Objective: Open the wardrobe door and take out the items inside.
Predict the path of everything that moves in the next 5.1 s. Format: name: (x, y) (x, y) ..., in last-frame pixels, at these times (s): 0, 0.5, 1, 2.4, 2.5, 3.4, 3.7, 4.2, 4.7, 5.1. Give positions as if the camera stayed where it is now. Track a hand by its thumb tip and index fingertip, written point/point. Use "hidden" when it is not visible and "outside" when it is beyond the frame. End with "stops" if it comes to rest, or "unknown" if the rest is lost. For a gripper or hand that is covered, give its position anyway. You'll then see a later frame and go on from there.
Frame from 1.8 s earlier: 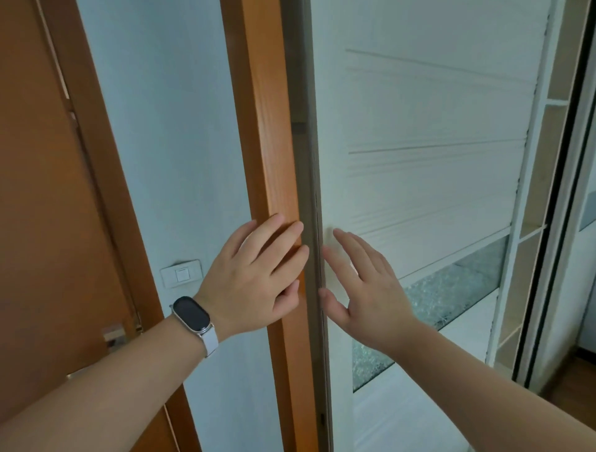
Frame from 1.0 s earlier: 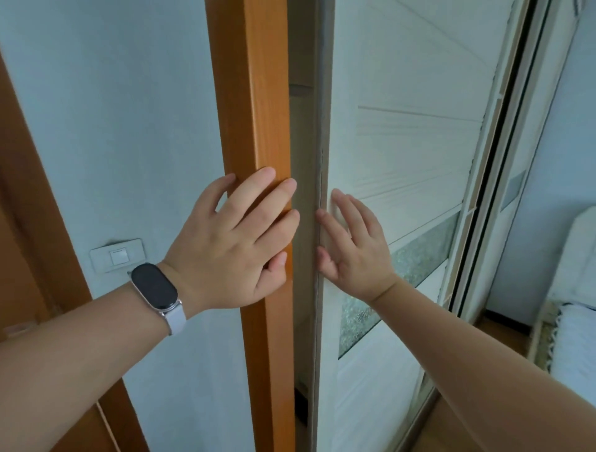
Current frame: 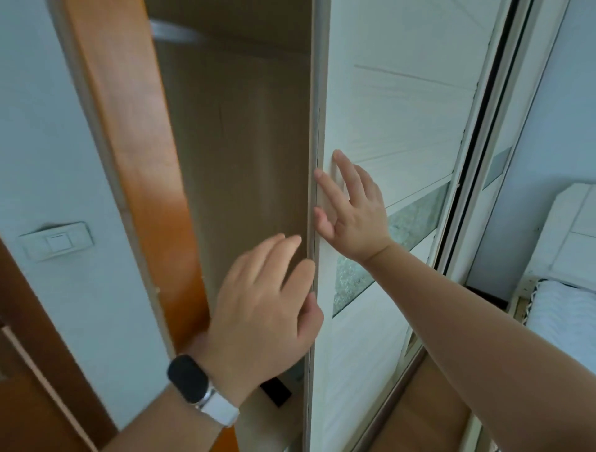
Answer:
white sliding wardrobe door: (391, 186) (406, 175) (420, 177) (448, 167) (449, 166) (354, 339) stops
left hand: (305, 288)/(301, 268) (351, 272)/(351, 231) (379, 246)/(374, 214) (418, 221)/(419, 194) (421, 218)/(422, 192) (401, 218)/(404, 200) (351, 233)/(346, 220) (293, 284)/(283, 274) (287, 320)/(277, 316) (302, 359)/(291, 358)
right hand: (316, 198)/(319, 163) (346, 190)/(350, 156) (379, 178)/(381, 150) (423, 166)/(426, 145) (426, 166)/(429, 146) (420, 169)/(420, 153) (377, 206)/(376, 194) (322, 260)/(318, 252) (311, 300)/(305, 296) (318, 333)/(316, 330)

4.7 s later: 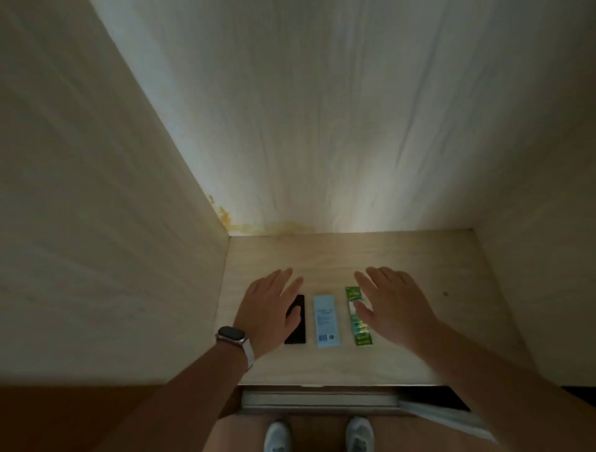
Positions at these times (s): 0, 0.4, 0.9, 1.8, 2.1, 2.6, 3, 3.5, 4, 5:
green battery pack: (358, 316) (358, 316) (358, 316) (361, 315) (361, 317) (350, 312) (333, 315) (335, 314) (332, 310) (327, 316)
left hand: (297, 307)/(297, 285) (315, 343)/(312, 325) (307, 339)/(291, 319) (303, 328)/(292, 324) (300, 328)/(292, 324) (301, 328)/(292, 325) (297, 329)/(288, 324) (296, 329)/(287, 325) (294, 329)/(285, 324) (291, 333)/(284, 328)
right hand: (359, 302)/(365, 282) (361, 330)/(368, 318) (361, 336)/(375, 327) (352, 338)/(368, 333) (354, 335)/(362, 332) (341, 330)/(347, 328) (325, 333)/(332, 330) (320, 336)/(338, 326) (321, 335)/(341, 325) (326, 335)/(336, 327)

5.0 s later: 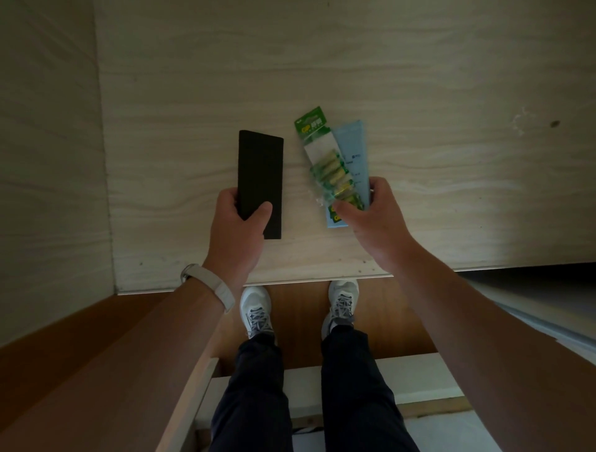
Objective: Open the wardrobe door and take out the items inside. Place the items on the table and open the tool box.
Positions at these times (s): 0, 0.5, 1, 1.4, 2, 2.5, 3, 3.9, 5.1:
black tool box sleeve: (260, 184) (254, 182) (210, 143) hidden hidden hidden hidden hidden hidden
light blue flat box: (352, 171) (353, 166) (360, 149) (333, 171) outside hidden hidden hidden hidden
green battery pack: (328, 164) (323, 157) (330, 129) hidden hidden hidden hidden hidden hidden
left hand: (264, 199)/(250, 189) (263, 200)/(249, 190) (236, 189)/(211, 168) unknown
right hand: (334, 202)/(353, 186) (329, 205)/(347, 187) (333, 234)/(354, 189) unknown

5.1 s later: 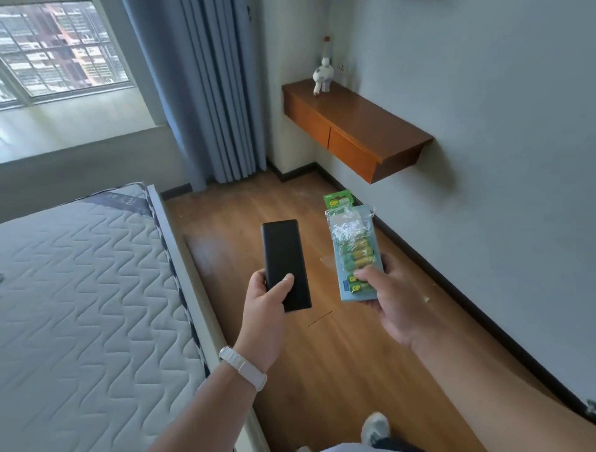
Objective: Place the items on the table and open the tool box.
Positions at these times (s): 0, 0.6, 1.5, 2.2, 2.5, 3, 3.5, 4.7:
black tool box sleeve: (286, 266) (264, 167) (243, 92) (280, 84) (311, 72) (332, 79) (334, 89) (343, 103)
light blue flat box: (367, 249) (325, 136) (278, 74) (310, 70) (338, 64) (357, 71) (362, 80) (370, 104)
green battery pack: (351, 242) (314, 135) (271, 70) (306, 69) (334, 64) (355, 72) (361, 81) (369, 108)
left hand: (290, 277)/(284, 270) (268, 172)/(264, 171) (244, 94)/(244, 96) (280, 86)/(280, 87) (311, 74)/(311, 76) (331, 79)/(331, 82) (332, 89)/(332, 91) (342, 104)/(340, 103)
right hand: (354, 273)/(352, 258) (317, 164)/(316, 157) (277, 98)/(279, 93) (303, 88)/(307, 89) (331, 82)/(334, 84) (349, 87)/(354, 90) (355, 94)/(360, 98) (363, 117)/(370, 122)

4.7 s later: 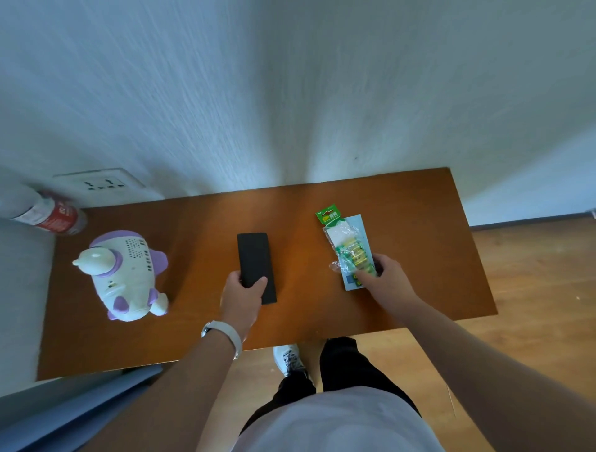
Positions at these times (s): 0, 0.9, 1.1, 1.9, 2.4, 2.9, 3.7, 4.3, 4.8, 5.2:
black tool box sleeve: (256, 268) (249, 275) (242, 278) (253, 267) (249, 275) (255, 283) (266, 288) (327, 290) (379, 230) (414, 211)
green battery pack: (346, 245) (307, 250) (297, 249) (311, 275) stops
black screwdriver bit tray: hidden hidden hidden hidden hidden (251, 221) (259, 220) (303, 214) (346, 156) (367, 154)
left hand: (261, 275)/(250, 272) (249, 279)/(240, 278) (241, 282)/(231, 280) (252, 273)/(249, 270) (226, 266)/(242, 272) (238, 273)/(246, 275) (249, 251)/(261, 255) (300, 226)/(305, 223) (348, 165)/(347, 162) (368, 159)/(377, 155)
right hand: (355, 269)/(364, 256) (306, 278)/(325, 259) (296, 278)/(315, 260) (276, 252)/(278, 267) (251, 253)/(249, 257) (253, 265)/(253, 255) (262, 251)/(256, 249) (313, 257)/(305, 240) (395, 250)/(405, 265) (426, 231)/(429, 238)

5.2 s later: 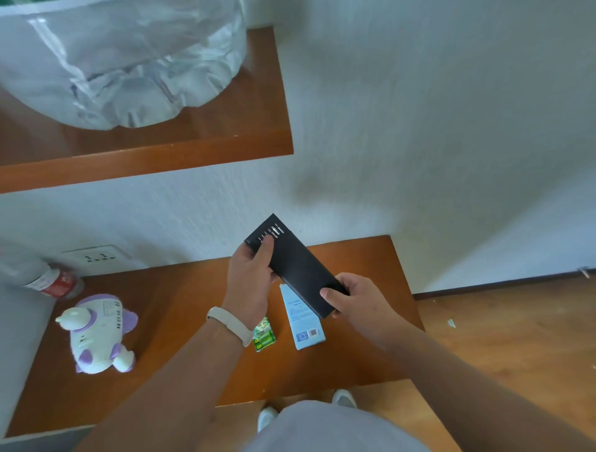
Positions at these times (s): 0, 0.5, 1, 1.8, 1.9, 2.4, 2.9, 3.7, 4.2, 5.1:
black tool box sleeve: (307, 274) (326, 270) (355, 280) (352, 277) (356, 277) (384, 297) (379, 299) (360, 300) (398, 317) (398, 317)
black screwdriver bit tray: (267, 233) (280, 230) (311, 233) (296, 231) (299, 230) (294, 258) (328, 301) (327, 310) (346, 288) (358, 300)
left hand: (267, 237)/(276, 233) (277, 230)/(283, 227) (318, 244)/(323, 240) (300, 238)/(306, 233) (302, 236)/(308, 230) (285, 245)/(288, 243) (320, 286)/(320, 284) (317, 299)/(317, 294) (339, 288)/(340, 272) (352, 297)/(356, 280)
right hand: (320, 289)/(324, 296) (342, 281)/(343, 286) (359, 283)/(364, 298) (357, 278)/(359, 287) (361, 277)/(366, 289) (393, 301)/(404, 313) (383, 307)/(385, 313) (359, 314)/(358, 298) (365, 288)/(357, 275) (359, 286)/(349, 278)

